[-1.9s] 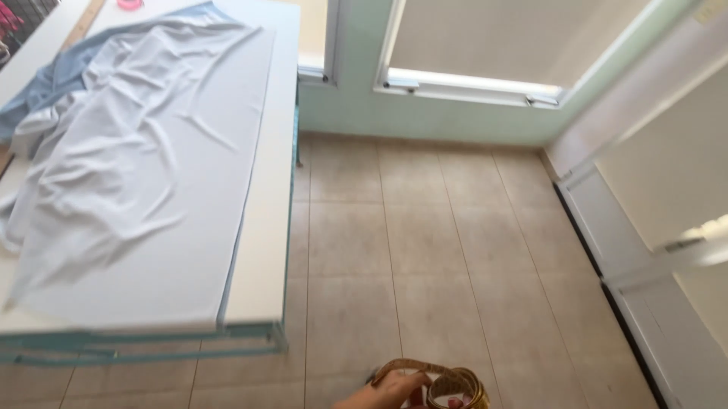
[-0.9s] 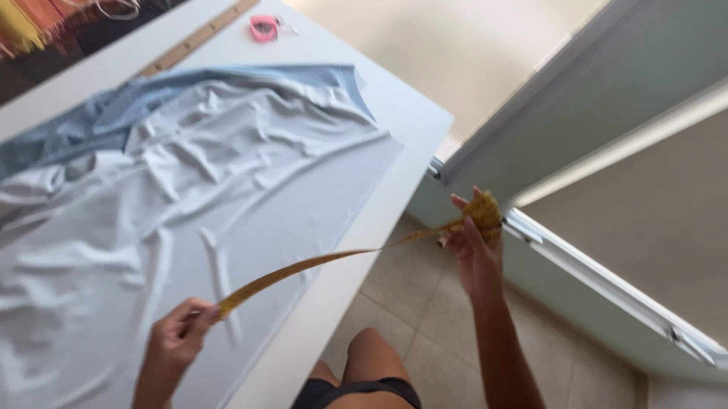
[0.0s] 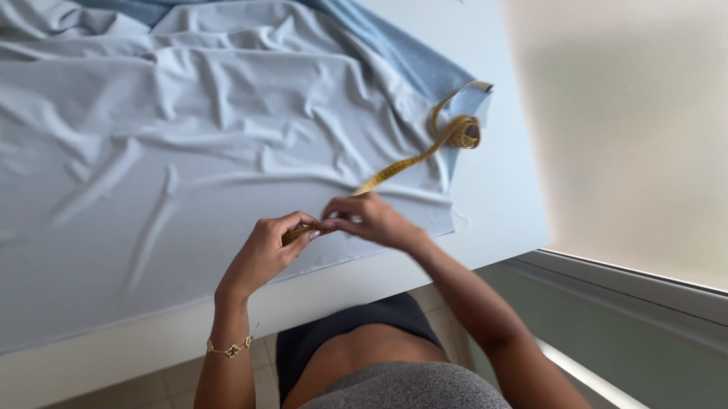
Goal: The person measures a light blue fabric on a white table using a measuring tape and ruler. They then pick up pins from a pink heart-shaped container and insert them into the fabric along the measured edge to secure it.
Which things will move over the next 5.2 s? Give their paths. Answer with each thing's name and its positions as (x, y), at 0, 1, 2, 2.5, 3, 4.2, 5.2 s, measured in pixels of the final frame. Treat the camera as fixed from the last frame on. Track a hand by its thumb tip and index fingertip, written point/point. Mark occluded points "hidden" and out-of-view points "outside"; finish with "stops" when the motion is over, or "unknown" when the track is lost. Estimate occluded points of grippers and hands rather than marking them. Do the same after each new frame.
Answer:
yellow measuring tape: (461, 133) (459, 151) (469, 157) (471, 158) (473, 158) (469, 160) (484, 156)
left hand: (311, 236)/(319, 234) (316, 252)/(315, 256) (292, 267)/(292, 266) (288, 263)/(289, 255) (285, 267)/(286, 261) (275, 275)/(274, 277) unknown
right hand: (324, 227)/(322, 221) (445, 228)/(446, 230) (462, 224)/(460, 222) (467, 225)/(465, 220) (468, 224)/(465, 219) (465, 224)/(467, 230) (480, 18)/(494, 0)

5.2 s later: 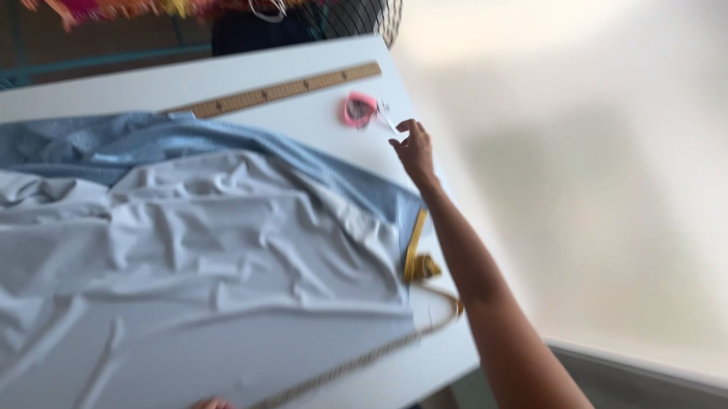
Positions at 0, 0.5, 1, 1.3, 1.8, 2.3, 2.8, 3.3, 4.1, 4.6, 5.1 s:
pink heart-shaped pin container: (359, 110) (359, 110) (360, 101) (296, 180) (191, 349) (206, 335) stops
right hand: (391, 143)/(399, 130) (389, 144)/(389, 134) (347, 122)/(352, 88) (298, 213)/(281, 168) (201, 387)/(155, 354) (197, 342)/(191, 335) (192, 343)/(188, 344) (186, 349)/(172, 348) (184, 352)/(177, 350) (174, 359)/(174, 355) (173, 355)/(173, 354)

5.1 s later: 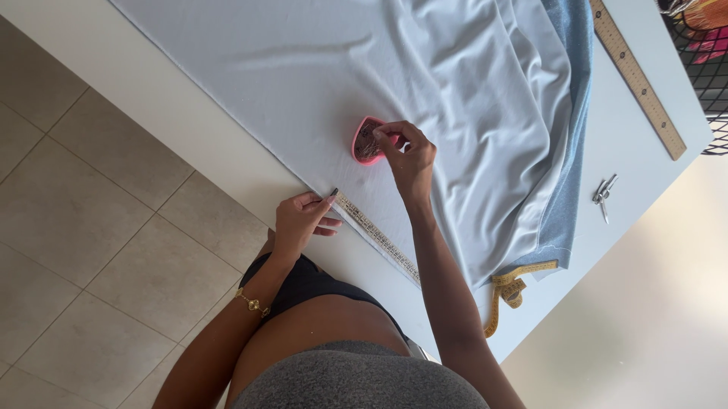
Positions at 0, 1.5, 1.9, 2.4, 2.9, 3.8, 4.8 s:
red-headed sewing pin: (374, 133) (333, 191) (331, 192) (332, 189) (330, 188) (331, 198) (333, 196)
right hand: (377, 134)/(379, 134) (336, 190)/(338, 188) (334, 192)/(336, 191) (337, 190)/(338, 189) (335, 188)/(336, 187) (336, 203)/(345, 194) (377, 148)/(384, 141)

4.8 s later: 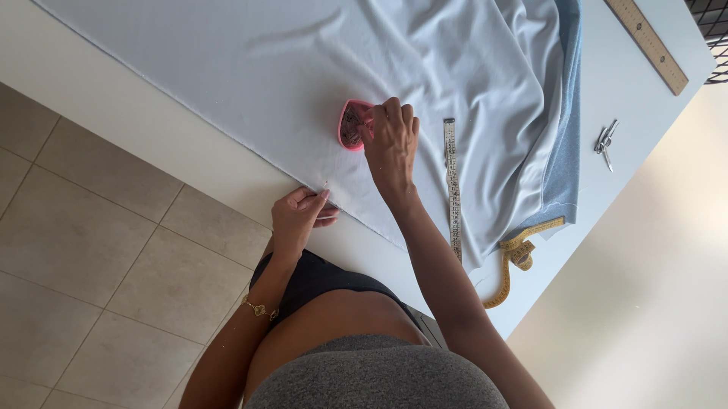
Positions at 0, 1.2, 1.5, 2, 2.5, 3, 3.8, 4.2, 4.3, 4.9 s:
black-headed sewing pin: hidden (363, 127) (356, 188) (330, 204) (329, 206) (328, 206) (323, 205) stops
left hand: (328, 193)/(327, 196) (328, 194)/(327, 198) (332, 194)/(329, 199) (329, 196)/(327, 199) (328, 194)/(327, 198) (324, 194)/(322, 197) (318, 197)/(317, 202) (327, 198)/(329, 204) (336, 200)/(337, 205) (343, 203)/(340, 211)
right hand: (364, 131)/(370, 122) (367, 132)/(364, 126) (362, 193)/(362, 187) (342, 208)/(343, 203) (341, 209)/(340, 205) (337, 212)/(339, 206) (335, 207)/(345, 202) (360, 176)/(364, 172) (373, 143)/(376, 143) (363, 130)/(368, 130)

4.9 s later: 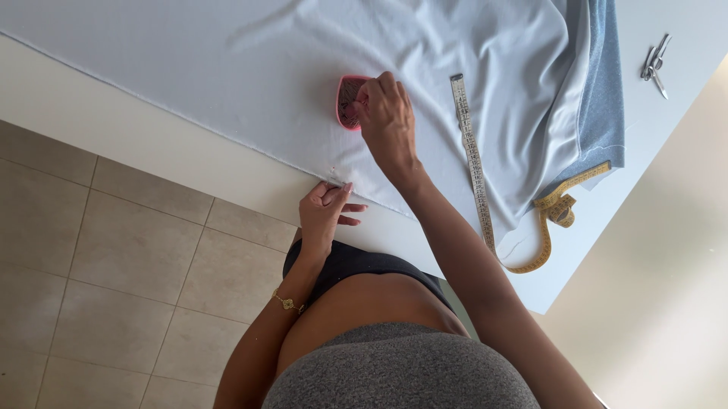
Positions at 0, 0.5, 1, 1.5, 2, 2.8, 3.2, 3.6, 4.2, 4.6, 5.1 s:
black-headed sewing pin: (333, 185) (333, 185) (333, 185) (333, 185) (333, 185) (333, 185) (333, 185) (341, 187) (356, 168) stops
dark-headed sewing pin: hidden (358, 101) (367, 179) (366, 183) stops
left hand: (352, 185)/(351, 193) (355, 186)/(352, 194) (362, 192)/(360, 194) (365, 193)/(363, 196) (365, 194)/(362, 198) (356, 193)/(360, 192) (355, 192)/(359, 189) (336, 177)/(340, 189) (345, 179)/(346, 186) stops
right hand: (362, 104)/(366, 103) (368, 109)/(361, 105) (368, 175)/(369, 172) (369, 180)/(370, 177) (367, 186)/(367, 180) (371, 178)/(373, 180) (368, 181)/(371, 180) (347, 190)/(355, 183) (360, 170)/(362, 166) stops

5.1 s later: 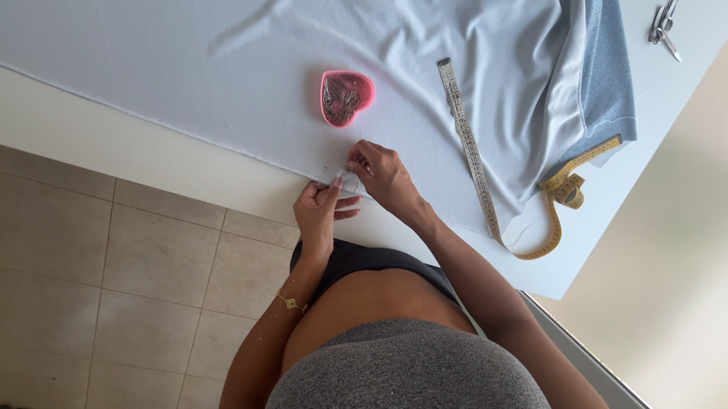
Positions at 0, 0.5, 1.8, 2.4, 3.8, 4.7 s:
sewing pin: hidden hidden hidden (340, 92) (382, 189) (380, 190)
left hand: (338, 181)/(337, 187) (338, 182)/(336, 182) (348, 185)/(350, 181) (364, 192)/(360, 185) (377, 196)/(377, 197) (373, 196)/(373, 189)
right hand: (349, 165)/(349, 162) (345, 170)/(345, 167) (351, 108)/(356, 96) (344, 97)/(346, 91) (388, 184)/(389, 191) (388, 185)/(385, 188)

